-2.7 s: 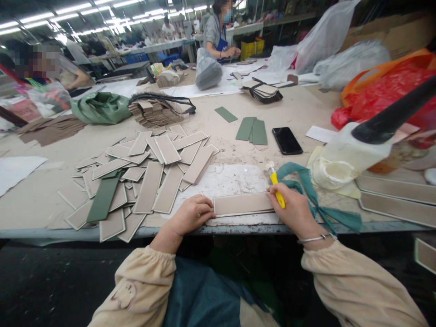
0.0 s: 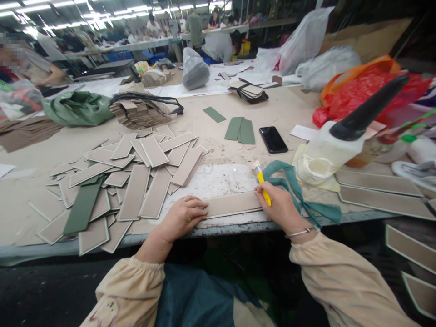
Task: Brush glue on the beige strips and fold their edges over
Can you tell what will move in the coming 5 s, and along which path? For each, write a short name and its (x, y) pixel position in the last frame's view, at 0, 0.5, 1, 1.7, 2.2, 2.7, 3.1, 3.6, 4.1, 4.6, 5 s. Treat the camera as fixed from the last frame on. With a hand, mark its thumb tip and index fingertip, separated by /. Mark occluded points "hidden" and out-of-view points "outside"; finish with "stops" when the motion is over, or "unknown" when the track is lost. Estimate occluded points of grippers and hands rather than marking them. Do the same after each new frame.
yellow-handled glue brush: (262, 185) (262, 186) (260, 187) (249, 200) (251, 198) (289, 183) (292, 180) (290, 177) (281, 178) (272, 183) (274, 185)
beige strip with white border: (232, 204) (232, 205) (230, 206) (228, 206) (231, 205) (237, 206) (249, 205) (256, 214) (246, 221) (246, 225) (247, 231)
left hand: (206, 216)/(209, 214) (207, 216)/(208, 216) (206, 215)/(208, 216) (206, 215)/(208, 217) (219, 208)/(219, 195) (223, 206)/(217, 203) (236, 204)/(225, 205) (250, 211)/(244, 214) (247, 197)/(250, 201) (251, 197)/(254, 195) (248, 194)/(255, 201)
right hand: (261, 194)/(258, 195) (261, 195)/(257, 196) (260, 197)/(256, 198) (237, 223)/(242, 210) (240, 221)/(244, 210) (274, 196)/(280, 194) (274, 189)/(284, 188) (273, 185)/(284, 185) (263, 189)/(275, 186) (256, 194)/(267, 191) (259, 192)/(268, 191)

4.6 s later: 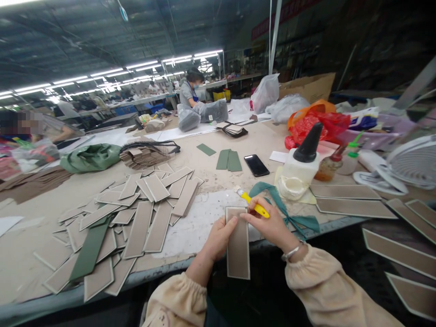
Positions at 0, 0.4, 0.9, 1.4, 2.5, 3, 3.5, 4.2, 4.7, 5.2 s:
yellow-handled glue brush: (253, 203) (255, 205) (253, 208) (254, 202) (275, 197) (271, 202) (272, 202) (281, 196) (277, 208) (240, 222)
beige strip with white border: (238, 243) (239, 247) (242, 253) (234, 245) hidden (162, 193) stops
green strip with pale underside: (223, 160) (223, 160) (223, 160) (223, 160) (223, 160) (223, 160) (220, 158) (216, 153) (238, 225) (232, 227)
left hand: (239, 217)/(243, 216) (235, 215)/(245, 221) (234, 216)/(230, 227) (242, 220)/(243, 219) (185, 176)/(183, 176) (227, 166)/(221, 166) unknown
right hand: (243, 214)/(251, 211) (244, 212)/(252, 211) (244, 215)/(252, 215) (248, 208)/(254, 212) (265, 207)/(269, 207) (264, 211)/(267, 212) (265, 211)/(267, 212) (274, 207)/(274, 202) (272, 211)/(270, 209) (239, 218)/(236, 221)

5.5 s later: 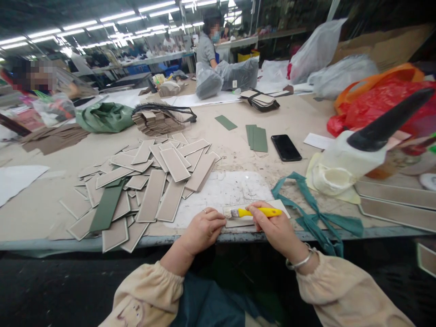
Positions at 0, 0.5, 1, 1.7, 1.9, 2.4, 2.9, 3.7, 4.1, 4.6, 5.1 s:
yellow-handled glue brush: (254, 213) (273, 209) (305, 204) (261, 215) (258, 218) (297, 210) (326, 210) (325, 202) (309, 201) (307, 200) (302, 202)
left hand: (223, 225)/(228, 225) (224, 225)/(227, 228) (224, 225)/(228, 227) (223, 225)/(227, 228) (224, 226)/(227, 228) (224, 225)/(227, 228) (224, 224)/(227, 228) (222, 218)/(223, 220) (198, 188)/(193, 182) (192, 183)/(190, 181) (191, 185)/(189, 182)
right hand: (251, 208)/(248, 210) (270, 203)/(266, 207) (301, 197)/(298, 202) (261, 210)/(257, 214) (254, 213)/(253, 218) (294, 204)/(291, 210) (318, 202)/(313, 207) (323, 196)/(316, 196) (305, 202)/(300, 195) (302, 203)/(297, 196) (296, 205)/(291, 198)

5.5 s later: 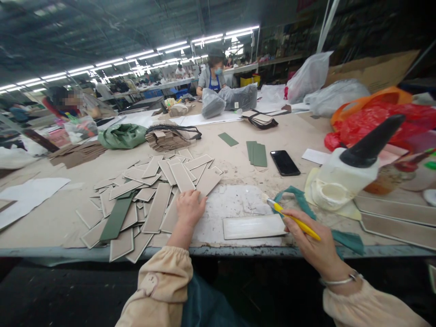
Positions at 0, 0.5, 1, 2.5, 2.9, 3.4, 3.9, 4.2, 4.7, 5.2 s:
beige strip with white border: (207, 183) (208, 182) (232, 192) (254, 223) stops
left hand: (204, 198)/(200, 194) (204, 194)/(197, 193) (220, 209)/(215, 200) (224, 237)/(227, 239) stops

